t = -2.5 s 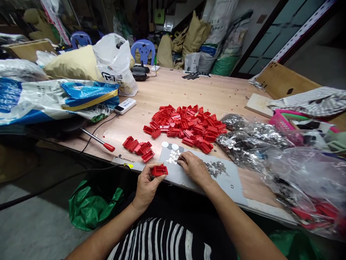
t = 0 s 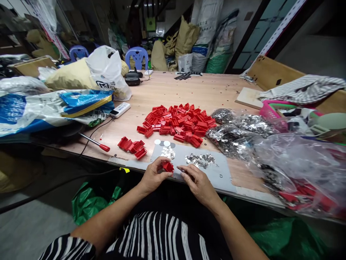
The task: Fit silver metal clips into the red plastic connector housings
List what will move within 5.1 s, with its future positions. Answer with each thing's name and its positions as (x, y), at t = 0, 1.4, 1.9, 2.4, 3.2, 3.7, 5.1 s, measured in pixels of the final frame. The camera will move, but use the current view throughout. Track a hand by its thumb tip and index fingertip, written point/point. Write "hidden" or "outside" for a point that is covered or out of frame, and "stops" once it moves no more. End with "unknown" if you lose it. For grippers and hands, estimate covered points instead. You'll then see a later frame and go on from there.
small yellow-handled screwdriver: (185, 172) (176, 172) (176, 172) (175, 170) (172, 165) (168, 160) (171, 161)
bunch of red connector housings: (132, 147) (132, 147) (132, 147) (132, 147) (132, 147) (132, 146) (95, 160)
left hand: (173, 174)/(171, 162) (172, 174)/(174, 165) (162, 162)/(163, 164) (161, 162)/(165, 164) (159, 162)/(161, 164) (142, 146)/(141, 146) (106, 171)/(102, 164)
right hand: (182, 172)/(177, 169) (177, 173)/(172, 171) (174, 174)/(168, 162) (172, 174)/(168, 165) (170, 164)/(165, 165) (169, 162)/(166, 160) (169, 164)/(168, 161)

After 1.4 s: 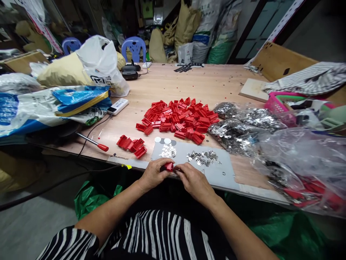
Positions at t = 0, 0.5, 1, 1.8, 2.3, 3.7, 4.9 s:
small yellow-handled screwdriver: (178, 170) (177, 172) (177, 169) (174, 164) (169, 159) (172, 159) (172, 162)
bunch of red connector housings: (132, 145) (132, 145) (132, 145) (132, 145) (131, 145) (94, 159) hidden
left hand: (173, 173)/(176, 163) (163, 161)/(163, 163) (162, 162)/(166, 163) (160, 161)/(162, 163) (142, 144)/(141, 144) (105, 170)/(102, 164) (110, 168)/(118, 164)
right hand: (179, 172)/(174, 169) (175, 174)/(169, 161) (174, 174)/(169, 165) (171, 164)/(166, 164) (170, 161)/(166, 159) (170, 163)/(169, 159) (171, 165)/(168, 162)

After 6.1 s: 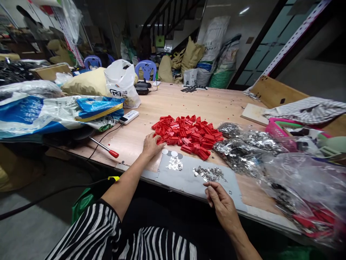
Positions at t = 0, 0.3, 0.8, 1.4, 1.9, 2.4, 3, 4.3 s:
small yellow-handled screwdriver: (208, 186) (207, 179) (200, 170) (200, 169) (191, 176) (189, 176) (193, 178) (198, 186)
red plastic connector housing: hidden hidden (149, 152) (169, 169) (175, 175) (176, 176) (178, 178) (183, 188)
red plastic connector housing: hidden (160, 156) (159, 158) (149, 154) stops
small silver metal clip: hidden hidden hidden (194, 169) (181, 172) (180, 173) hidden hidden
left hand: (165, 144)/(161, 137) (164, 158)/(163, 149) (158, 162)/(158, 161) (172, 173)/(169, 164) (177, 176)/(177, 171) (178, 177)/(179, 173) (180, 179)/(181, 176) (186, 192)/(186, 188)
right hand: (208, 186)/(204, 184) (205, 180)/(203, 178) (196, 169)/(196, 169) (196, 168)/(195, 167) (186, 174)/(183, 174) (183, 174)/(179, 175) (187, 177)/(185, 177) (188, 186)/(192, 186)

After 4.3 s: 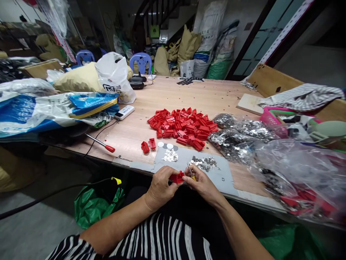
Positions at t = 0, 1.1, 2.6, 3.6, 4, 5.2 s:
small yellow-handled screwdriver: (192, 175) (171, 158) (178, 161) (181, 163) (178, 169) hidden
red plastic connector housing: (177, 177) (158, 167) (160, 166) (165, 165) (166, 165) hidden
left hand: (180, 180)/(180, 177) (160, 171)/(155, 164) (165, 170)/(161, 161) (168, 168)/(165, 157) (168, 166)/(168, 155) unknown
right hand: (182, 175)/(187, 175) (170, 159)/(167, 160) (178, 162)/(174, 161) (176, 164)/(176, 164) (174, 169)/(173, 172) unknown

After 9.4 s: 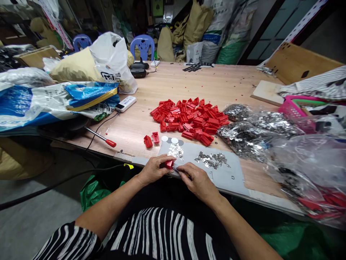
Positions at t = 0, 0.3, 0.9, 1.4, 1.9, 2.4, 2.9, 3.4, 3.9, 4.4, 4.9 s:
small yellow-handled screwdriver: (181, 172) (181, 172) (177, 169) (186, 176) (183, 175) (185, 178) (192, 166) (225, 167) (201, 159) (208, 163) (209, 163)
red plastic connector housing: (169, 165) (170, 165) (171, 166) (171, 173) (171, 179) (173, 187) (132, 146) stops
red plastic connector housing: (148, 142) (148, 142) (148, 142) (148, 142) (148, 142) (148, 142) (148, 142) (151, 145) (166, 168) (167, 175) (170, 179)
left hand: (173, 171)/(177, 159) (173, 172)/(177, 159) (173, 171)/(175, 161) (169, 161)/(168, 164) (167, 165)/(173, 169) (170, 170)/(167, 173) (143, 147)/(139, 140) (155, 150)/(154, 136) (174, 180)/(170, 157) (176, 189)/(172, 166) (180, 192)/(175, 170)
right hand: (181, 172)/(175, 170) (182, 172)/(176, 170) (180, 172)/(175, 169) (183, 177)/(176, 164) (178, 179)/(172, 170) (185, 176)/(176, 172) (188, 168)/(185, 163) (217, 164)/(215, 164) (203, 160)/(199, 155) (207, 165)/(204, 162) (207, 165)/(204, 159)

